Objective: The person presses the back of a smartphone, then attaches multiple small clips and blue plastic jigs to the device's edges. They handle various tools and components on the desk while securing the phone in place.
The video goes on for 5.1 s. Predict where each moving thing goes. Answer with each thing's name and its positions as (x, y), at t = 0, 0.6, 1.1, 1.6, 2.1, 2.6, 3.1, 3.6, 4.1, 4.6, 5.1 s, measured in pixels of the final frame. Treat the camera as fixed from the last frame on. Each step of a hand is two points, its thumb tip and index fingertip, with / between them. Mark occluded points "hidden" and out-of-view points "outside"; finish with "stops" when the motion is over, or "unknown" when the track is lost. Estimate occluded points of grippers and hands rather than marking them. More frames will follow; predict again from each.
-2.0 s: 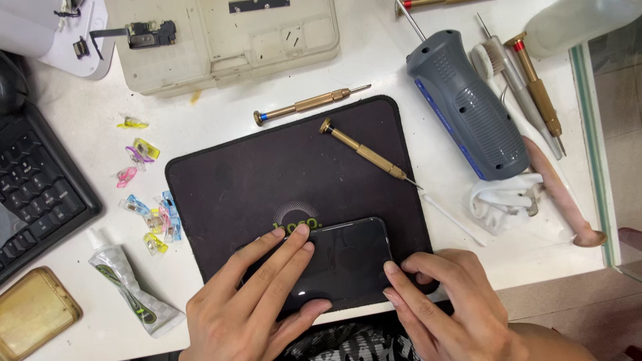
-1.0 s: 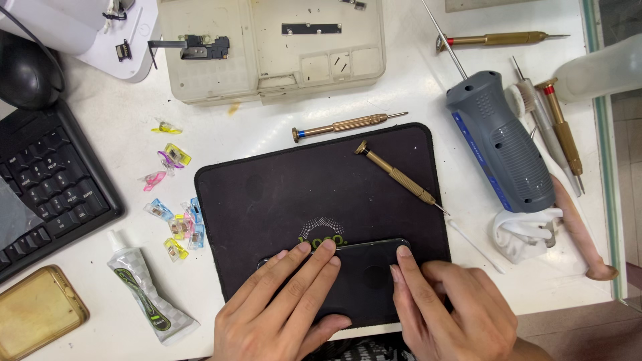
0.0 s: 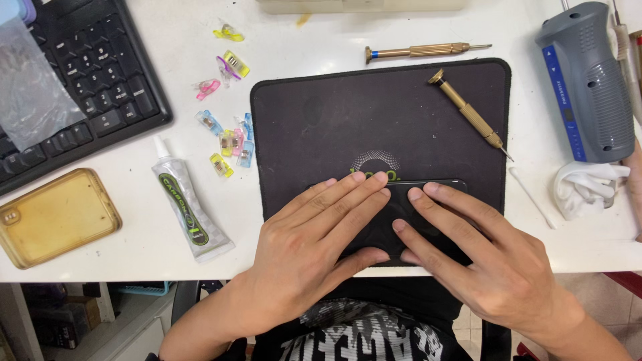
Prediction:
black smartphone: (389, 222) (397, 229) (402, 232) (403, 225) (394, 228) (388, 236) (396, 246) (395, 252) (406, 256) (407, 251) (406, 247)
left hand: (385, 253)/(382, 191) (368, 271)/(385, 196) (341, 288)/(378, 200) (343, 283)/(372, 197) (318, 262)/(330, 202) (324, 270)/(332, 208) (346, 288)/(335, 233) (352, 293)/(333, 237) (360, 311)/(332, 238) (351, 292)/(332, 236) (354, 292)/(328, 232)
right hand: (407, 255)/(398, 224) (388, 247)/(392, 227) (404, 252)/(374, 240) (405, 262)/(373, 236) (407, 268)/(372, 237) (371, 277)/(369, 246) (374, 280)/(373, 261) (370, 286)/(368, 262) (380, 287)/(376, 264) (375, 285)/(374, 261) (374, 286)/(372, 260)

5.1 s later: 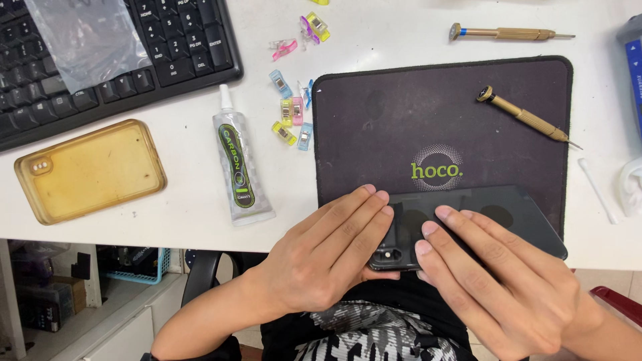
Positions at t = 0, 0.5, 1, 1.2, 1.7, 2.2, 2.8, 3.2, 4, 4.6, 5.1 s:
black smartphone: (461, 228) (461, 229) (460, 230) (459, 230) (448, 230) (445, 232) (457, 244) (462, 246) (490, 274) (510, 350) (472, 355)
left hand: (399, 271)/(383, 207) (401, 271)/(384, 207) (395, 267)/(385, 207) (384, 253)/(385, 208) (389, 270)/(383, 210) (377, 280)/(387, 201) (380, 262)/(404, 226) (380, 287)/(401, 241) (425, 300)/(438, 278) outside outside
right hand: (420, 266)/(424, 239) (428, 271)/(424, 251) (444, 280)/(426, 257) (444, 282)/(426, 260) (437, 282)/(415, 257) (435, 284)/(413, 261) (434, 275)/(417, 275) (431, 282)/(417, 278) (468, 306)/(479, 293) (503, 354)/outside (504, 357)/(537, 353)

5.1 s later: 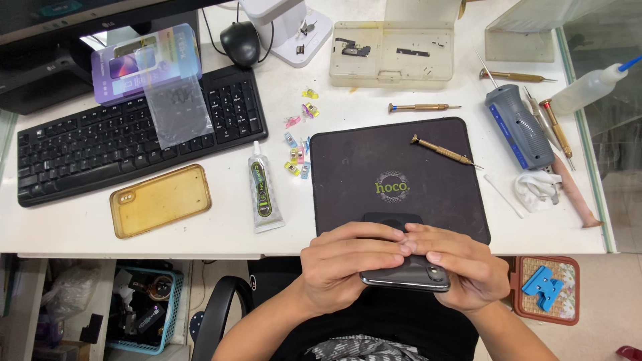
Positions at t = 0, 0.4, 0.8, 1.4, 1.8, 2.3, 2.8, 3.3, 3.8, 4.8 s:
black smartphone: (399, 255) (399, 253) (397, 255) (373, 259) (295, 282) (337, 249) (369, 222) (371, 218) (368, 220) (373, 210)
blue plastic clip: (305, 170) (305, 170) (305, 170) (305, 170) (326, 172) (360, 173) (454, 268) (444, 271) (438, 266) (431, 236)
left hand: (396, 268)/(402, 256) (382, 265)/(401, 259) (392, 270)/(402, 264) (364, 259)/(374, 252) (295, 280)/(298, 268) (336, 252)/(334, 239) (383, 233)/(385, 213) (385, 230)/(390, 211) (385, 232)/(391, 213) (381, 235)/(393, 201)
right hand: (423, 266)/(433, 249) (416, 288)/(436, 263) (425, 281)/(434, 278) (427, 317)/(408, 268) (300, 188)/(298, 169) (368, 181)/(353, 157) (489, 306)/(464, 269) (476, 293)/(459, 270) (464, 280)/(453, 265) (446, 252)/(447, 225)

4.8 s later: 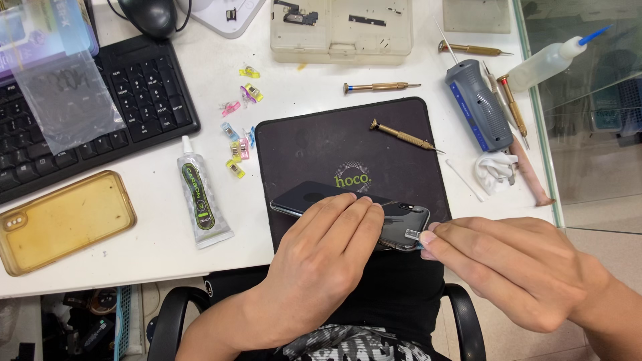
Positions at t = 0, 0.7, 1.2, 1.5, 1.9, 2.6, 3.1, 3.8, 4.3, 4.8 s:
black smartphone: (350, 216) (350, 230) (344, 225) (345, 224) (342, 223) (294, 279) (286, 266) (304, 247) stops
blue plastic clip: (414, 238) (415, 267) (399, 276) (399, 276) (394, 271) (312, 354) (317, 326) (344, 303) (345, 297) (350, 297)
yellow plastic clip: (236, 168) (236, 168) (236, 168) (236, 168) (236, 168) hidden hidden (377, 286) (363, 286) (362, 280)
left hand: (361, 242)/(374, 204) (365, 246)/(371, 223) (361, 239)/(366, 223) (364, 237)/(368, 222) (359, 237)/(365, 221) (300, 290)/(296, 281) (296, 278)/(291, 263) (314, 258)/(311, 243) (315, 258)/(314, 241) (319, 258)/(317, 240)
right hand: (435, 256)/(435, 228) (419, 270)/(425, 245) (417, 288)/(413, 277) (415, 290)/(414, 279) (410, 281)/(406, 266) (245, 191)/(234, 171) (277, 180)/(252, 165) (416, 324)/(403, 312) (390, 311)/(383, 311) (394, 305)/(395, 312)

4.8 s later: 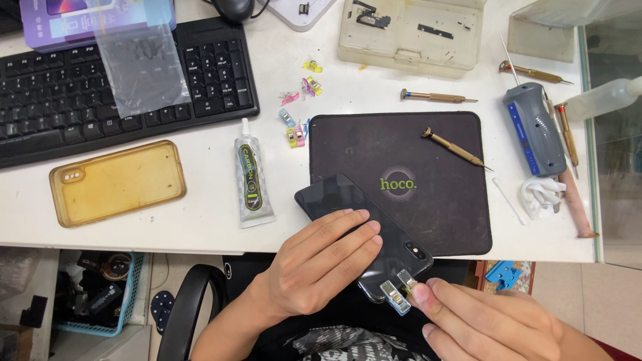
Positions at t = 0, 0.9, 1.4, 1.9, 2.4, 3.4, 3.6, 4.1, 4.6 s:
black smartphone: (363, 239) (360, 245) (357, 251) (339, 272) (335, 261) (348, 247) stops
blue plastic clip: (395, 298) (377, 310) (367, 329) (343, 352) (335, 346) (361, 324) (365, 321) stops
yellow plastic clip: (408, 283) (394, 299) (386, 320) (363, 348) (355, 340) (381, 316) (384, 313) stops
pink plastic clip: (300, 135) (300, 135) (300, 135) (300, 135) (337, 186) (428, 313) (414, 314) (426, 324) (440, 324)
left hand: (371, 253)/(375, 235) (366, 261)/(370, 244) (362, 270)/(367, 260) (343, 285)/(347, 281) (342, 276)/(342, 271) (358, 265)/(359, 255) (356, 266)/(360, 254) (360, 263)/(361, 250) (359, 262)/(361, 249)
right hand: (437, 313)/(438, 321) (402, 304)/(402, 287) (418, 322)/(422, 296) (328, 153)/(319, 126) (312, 134)/(299, 124) (424, 323)/(431, 297) (411, 332)/(416, 307) (435, 322)/(426, 301) (436, 336)/(441, 305)

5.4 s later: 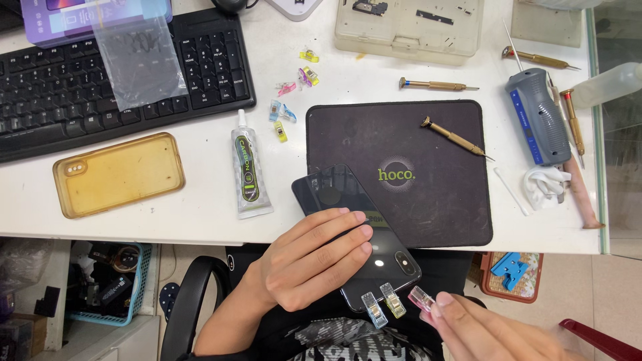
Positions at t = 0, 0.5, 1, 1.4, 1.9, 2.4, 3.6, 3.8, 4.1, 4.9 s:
black smartphone: (356, 239) (357, 241) (356, 243) (357, 248) (359, 260) (290, 281) (332, 229) (336, 226) (310, 218) (240, 248)
blue plastic clip: (374, 310) (379, 312) (383, 319) (377, 324) (352, 344) outside (327, 315) (333, 307) (311, 294) (257, 318)
yellow plastic clip: (392, 301) (398, 302) (401, 309) (394, 314) (374, 341) outside (345, 312) (351, 304) (327, 291) (272, 313)
pink plastic clip: (422, 301) (413, 293) (413, 294) (408, 300) (392, 341) outside (361, 311) (366, 304) (341, 290) (282, 312)
left hand: (364, 256)/(366, 240) (366, 259)/(368, 243) (366, 265)/(368, 250) (363, 271)/(367, 253) (363, 277)/(363, 276) (282, 311)/(290, 295) (303, 252)/(284, 182) (301, 249)/(319, 197) (313, 241)/(310, 202) (243, 269)/(240, 226)
right hand: (442, 323)/(441, 308) (432, 319)/(432, 299) (434, 315)/(431, 297) (424, 321)/(422, 301) (420, 273)/(440, 243) (353, 159)/(353, 141) (367, 241)/(384, 262) (367, 237)/(378, 257) (339, 229)/(352, 248) (319, 134)/(323, 129)

